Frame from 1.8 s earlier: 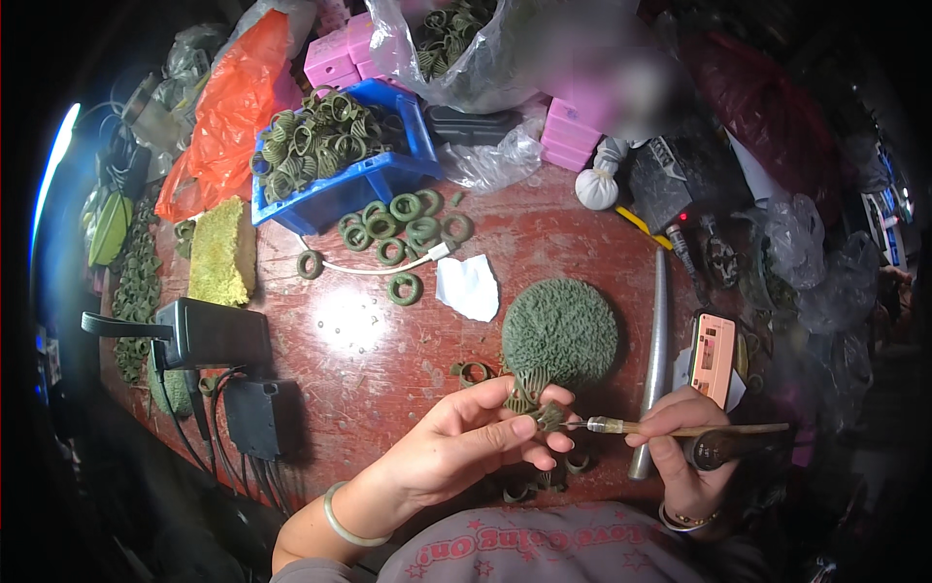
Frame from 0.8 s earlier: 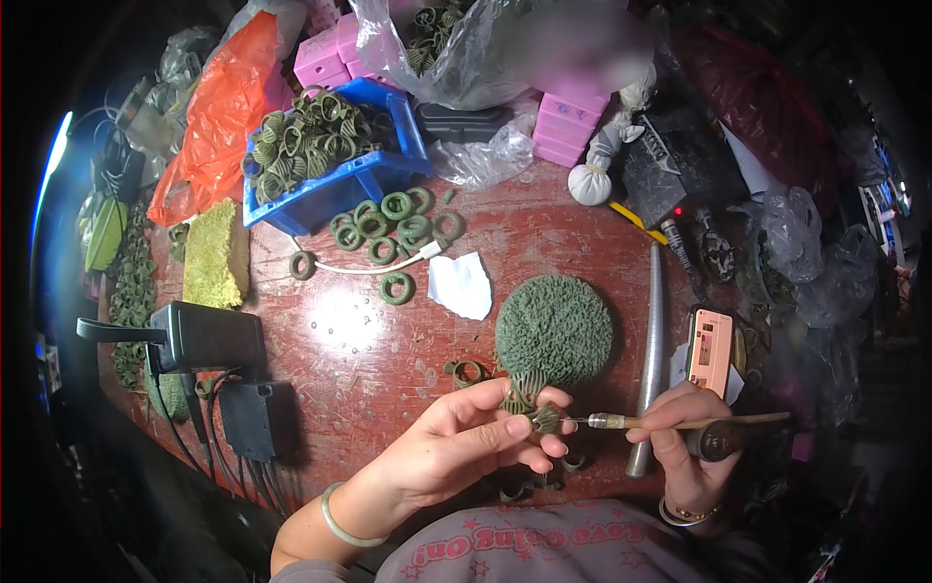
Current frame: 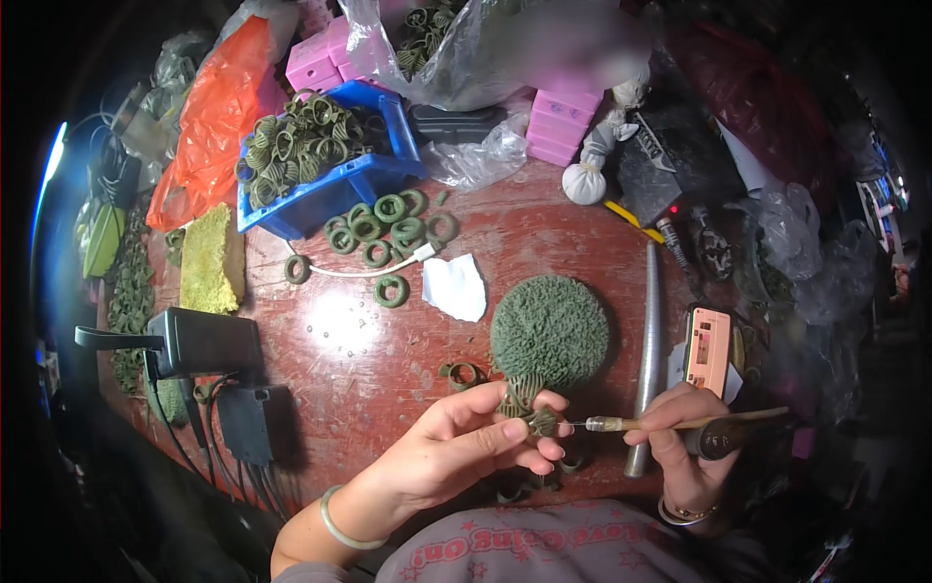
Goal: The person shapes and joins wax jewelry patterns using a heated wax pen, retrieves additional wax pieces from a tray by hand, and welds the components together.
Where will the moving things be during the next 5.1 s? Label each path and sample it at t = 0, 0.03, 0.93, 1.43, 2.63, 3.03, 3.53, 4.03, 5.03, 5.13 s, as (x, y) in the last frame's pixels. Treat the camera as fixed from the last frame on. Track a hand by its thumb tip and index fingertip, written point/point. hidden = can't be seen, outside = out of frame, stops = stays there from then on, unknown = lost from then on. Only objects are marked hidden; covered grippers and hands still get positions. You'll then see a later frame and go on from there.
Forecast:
wooden-handled carving knife: (673, 423) (673, 422) (672, 424) (670, 437) (674, 426) (670, 429) (669, 436) (673, 423) (652, 446) (665, 434)
dark heated wax pen: (718, 439) (718, 438) (715, 440) (712, 456) (714, 441) (707, 448) (705, 456) (719, 438) (689, 469) (699, 456)
left hand: (519, 423)/(553, 398) (519, 423)/(553, 397) (516, 421)/(552, 396) (525, 427)/(557, 403) (520, 426)/(553, 397) (526, 426)/(550, 396) (538, 434)/(559, 401) (529, 426)/(553, 390) (526, 419)/(544, 377) (527, 419)/(545, 380)
right hand: (652, 429)/(645, 418) (650, 428)/(644, 418) (645, 429)/(641, 426) (640, 439)/(635, 441) (644, 429)/(640, 429) (643, 434)/(641, 428) (623, 452)/(629, 434) (656, 428)/(646, 422) (620, 442)/(628, 430) (620, 438)/(635, 422)

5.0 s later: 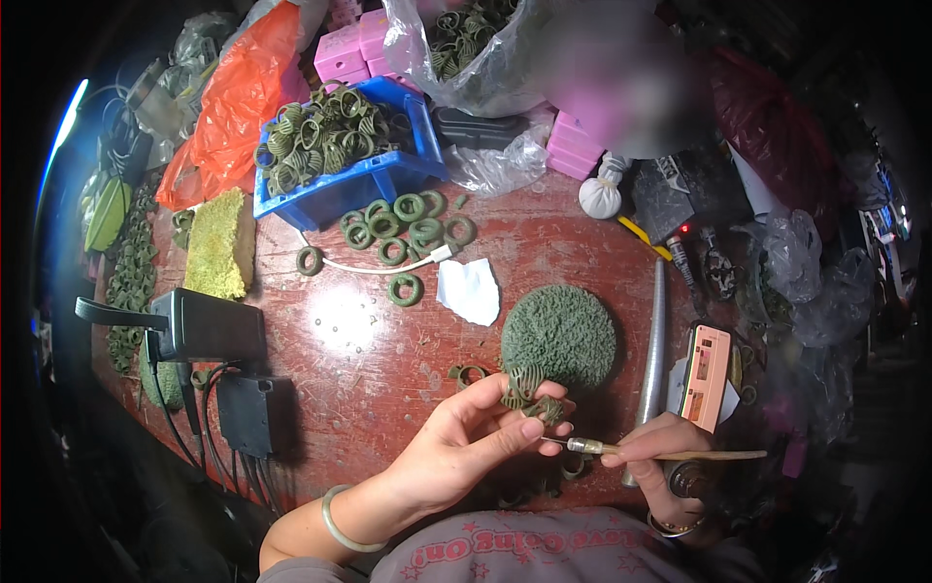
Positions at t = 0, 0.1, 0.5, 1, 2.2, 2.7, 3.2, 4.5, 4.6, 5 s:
cluster of green ribbed wax rings: (533, 396) (535, 397) (515, 383) (491, 369) (496, 370) stops
wooden-handled carving knife: (655, 455) (668, 444) (686, 411) (649, 409) (643, 415) (646, 415) (651, 411) (646, 415) (645, 416) (653, 418)
dark heated wax pen: (690, 478) (700, 466) (695, 436) (619, 417) (605, 423) (611, 422) (620, 415) (609, 419) (608, 421) (621, 427)
left hand: (534, 424)/(552, 384) (535, 424)/(553, 387) (512, 416)/(534, 370) (488, 398)/(505, 352) (492, 399)/(509, 356) (498, 401)/(510, 356) (495, 403)/(508, 359) (479, 396)/(516, 357) stops
right hand: (624, 450)/(634, 439) (623, 447)/(641, 431) (639, 432)/(658, 404) (598, 441)/(620, 402) (592, 442)/(621, 411) (595, 441)/(623, 410) (601, 436)/(629, 408) (594, 440)/(621, 411) (593, 441)/(620, 413) (598, 450)/(625, 418)

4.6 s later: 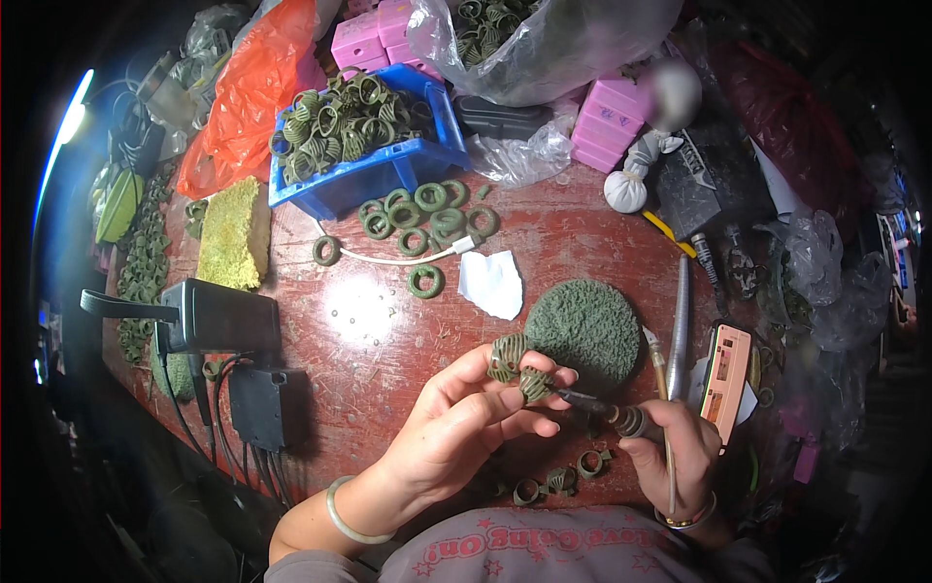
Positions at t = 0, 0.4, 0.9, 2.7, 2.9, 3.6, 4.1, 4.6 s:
wooden-handled carving knife: (666, 415) (673, 418) (665, 416) (669, 417) (672, 417) (674, 417) (695, 413) (695, 404)
dark heated wax pen: (628, 420) (641, 427) (629, 423) (634, 420) (639, 421) (642, 424) (660, 396) (660, 380)
right hand: (613, 440)/(641, 412) (617, 449)/(645, 417) (612, 444)/(641, 415) (617, 442)/(646, 414) (619, 442)/(648, 414) (619, 446)/(649, 415) (644, 419)/(677, 394) (656, 401)/(682, 383)

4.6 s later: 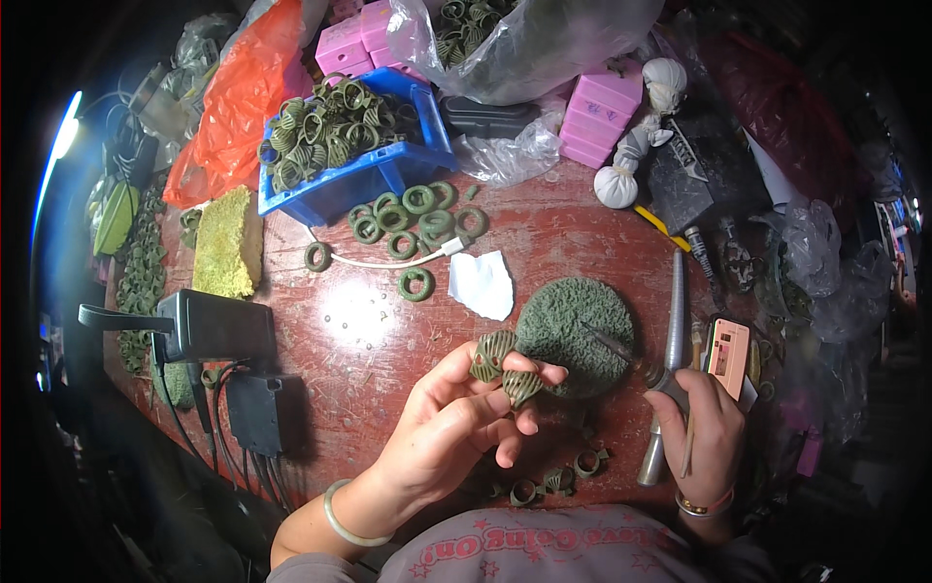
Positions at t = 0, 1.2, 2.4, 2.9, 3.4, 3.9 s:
dark heated wax pen: (657, 377) (653, 375) (639, 416) (645, 415) (655, 371) (646, 416)
right hand: (653, 398)/(679, 379) (645, 396)/(674, 378) (621, 439)/(659, 408) (627, 435)/(664, 406) (650, 392)/(678, 374) (624, 439)/(665, 409)

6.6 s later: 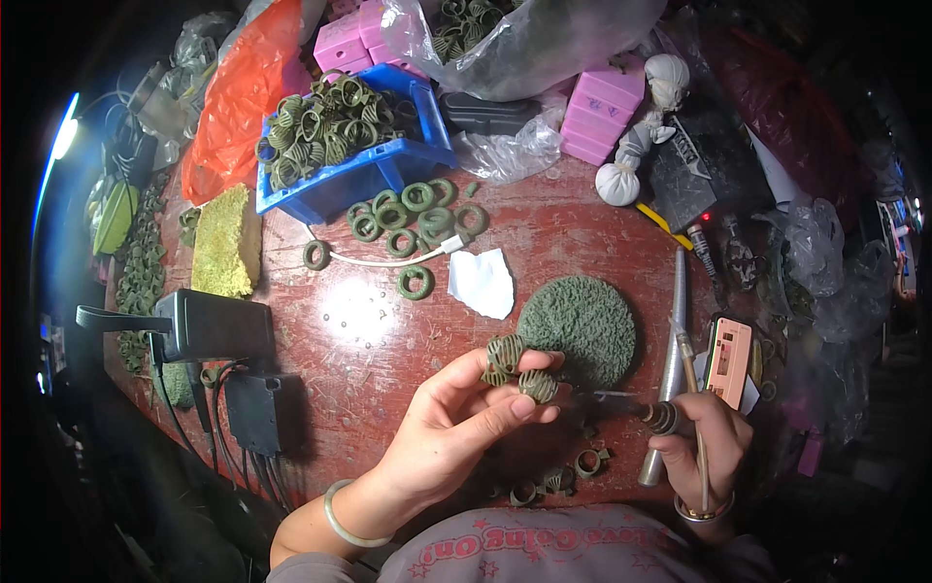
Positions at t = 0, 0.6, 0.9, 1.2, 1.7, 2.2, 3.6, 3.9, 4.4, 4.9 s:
dark heated wax pen: (660, 417) (644, 420) (640, 420) hidden hidden hidden (642, 421) (662, 417) stops
left hand: (521, 404)/(534, 349) (532, 419)/(538, 357) (531, 421)/(539, 358) (530, 417)/(537, 357) (530, 417)/(535, 358) (530, 417)/(535, 357) (526, 413)/(531, 356) (528, 414)/(534, 360) (531, 427)/(537, 367) (526, 416)/(527, 356)

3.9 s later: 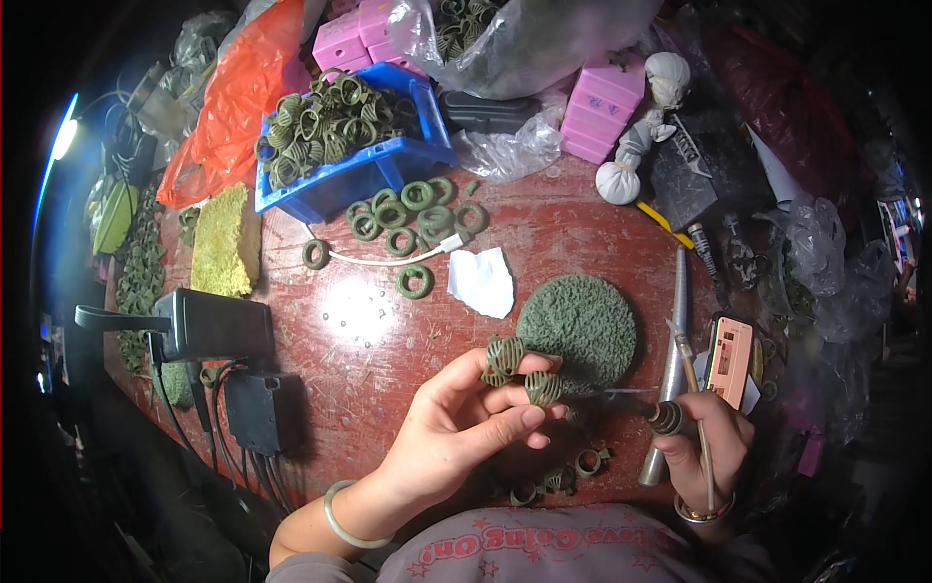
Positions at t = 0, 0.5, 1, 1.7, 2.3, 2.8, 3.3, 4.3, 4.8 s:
cluster of green ribbed wax rings: (520, 372) (526, 378) (514, 367) (363, 275) (267, 108) (294, 99) (298, 99) hidden hidden
wooden-handled carving knife: (696, 412) (698, 411) (696, 411) (703, 417) (698, 425) (699, 423) (698, 419) (696, 411) (725, 402)
dark heated wax pen: (664, 417) (663, 412) (661, 414) (667, 407) (662, 415) (657, 423) (657, 417) (658, 404) (688, 408)
left hand: (529, 414)/(535, 360) (532, 427)/(538, 367) (527, 416)/(529, 356) (396, 319)/(372, 248) (292, 121)/(264, 113) (304, 92)/(271, 115) (310, 87)/(282, 118) (532, 425)/(528, 404) (538, 415)/(545, 390)

